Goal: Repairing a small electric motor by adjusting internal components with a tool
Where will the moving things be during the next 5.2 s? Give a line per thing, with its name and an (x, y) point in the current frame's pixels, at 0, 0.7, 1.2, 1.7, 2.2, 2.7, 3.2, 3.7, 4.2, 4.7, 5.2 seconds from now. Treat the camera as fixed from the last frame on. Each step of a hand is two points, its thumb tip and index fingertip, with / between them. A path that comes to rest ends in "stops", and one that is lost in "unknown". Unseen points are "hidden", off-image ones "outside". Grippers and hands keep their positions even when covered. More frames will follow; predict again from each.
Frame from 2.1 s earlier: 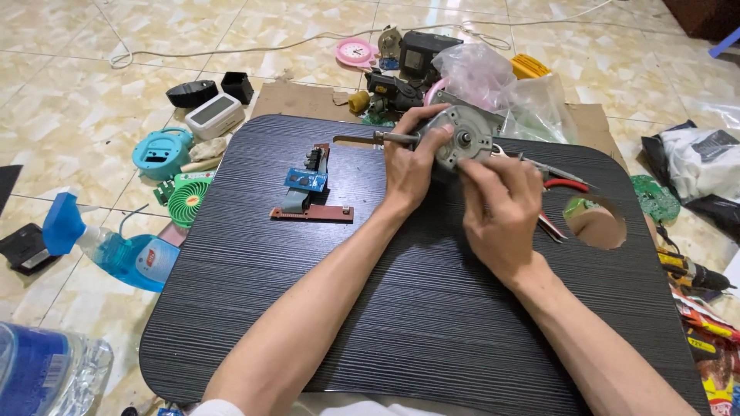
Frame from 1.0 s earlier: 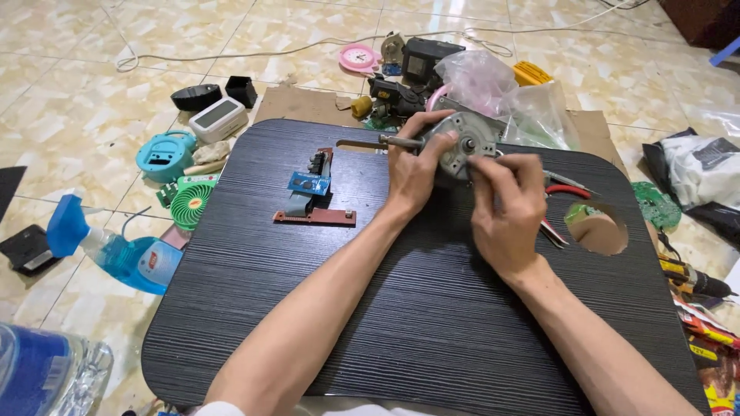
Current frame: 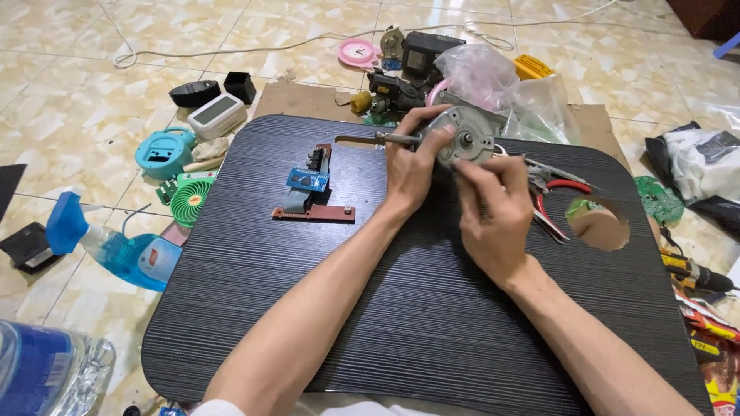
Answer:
left hand: (460, 130)/(456, 107) (400, 112)/(425, 87) (426, 160)/(438, 102) (475, 173)/(444, 104) (476, 167)/(439, 106) (479, 179)/(440, 114) (491, 177)/(452, 106) stops
right hand: (461, 170)/(453, 163) (495, 147)/(490, 129) (499, 147)/(495, 124) (502, 144)/(493, 122) (493, 150)/(483, 136) (493, 152)/(490, 142) (503, 149)/(497, 141) (496, 151)/(497, 146) (497, 151)/(493, 146) (495, 155)/(490, 149) (492, 157)/(486, 151)

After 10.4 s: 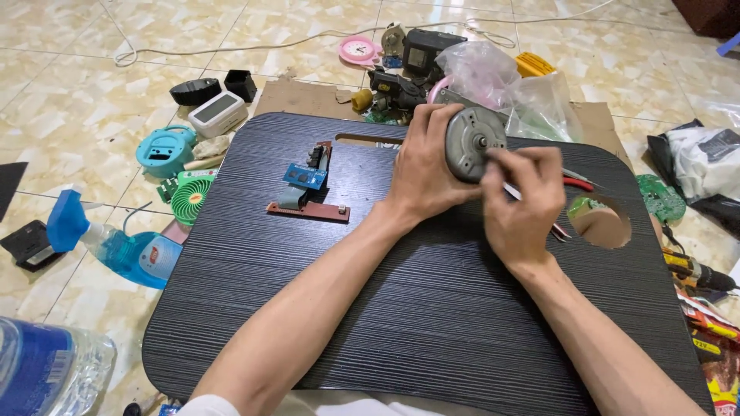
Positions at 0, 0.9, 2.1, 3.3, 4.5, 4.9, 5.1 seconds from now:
right hand: (491, 158)/(488, 149) (494, 156)/(487, 148) (482, 164)/(472, 154) (475, 165)/(465, 157) (476, 166)/(466, 156) (482, 167)/(471, 159) (489, 163)/(476, 155)

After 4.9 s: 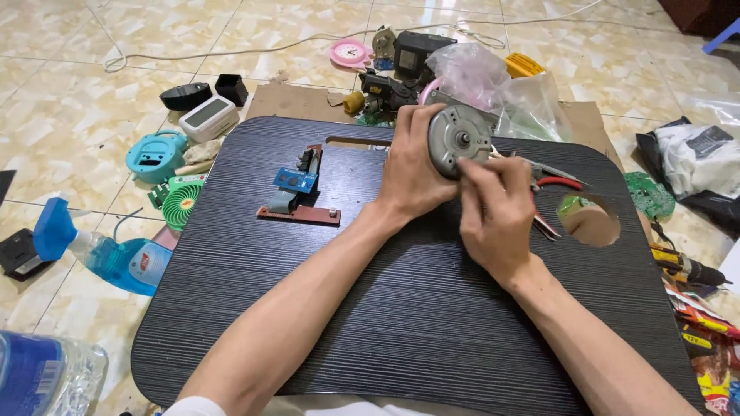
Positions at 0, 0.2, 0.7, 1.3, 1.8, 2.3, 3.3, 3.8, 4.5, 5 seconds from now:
left hand: (475, 174)/(447, 104) (477, 178)/(446, 105) (469, 173)/(444, 101) (478, 179)/(457, 96) (475, 183)/(459, 100) stops
right hand: (475, 168)/(464, 159) (482, 164)/(469, 155) (471, 171)/(461, 158) (484, 162)/(470, 150) (481, 166)/(467, 152) (478, 164)/(464, 153) (461, 164)/(456, 156) (473, 155)/(474, 149) (473, 159)/(465, 153) (475, 162)/(468, 156)

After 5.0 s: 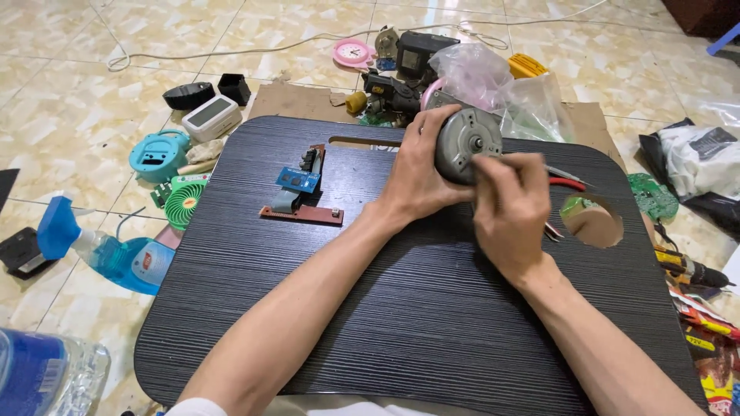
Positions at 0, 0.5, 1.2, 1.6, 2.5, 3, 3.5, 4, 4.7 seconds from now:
gray metal electric motor: (468, 144) (467, 144) (467, 140) (465, 136) (458, 135) stops
left hand: (479, 186)/(464, 105) (476, 185)/(462, 103) (477, 181)/(458, 103) (480, 173)/(451, 101) (480, 174)/(446, 100) (478, 172)/(449, 98) (481, 180)/(455, 92) (461, 178)/(447, 92) (468, 177)/(447, 101)
right hand: (479, 162)/(472, 156) (474, 166)/(464, 160) (474, 168)/(467, 162) (474, 171)/(463, 165) (496, 163)/(482, 153) (497, 162)/(480, 153) (484, 165)/(480, 158) stops

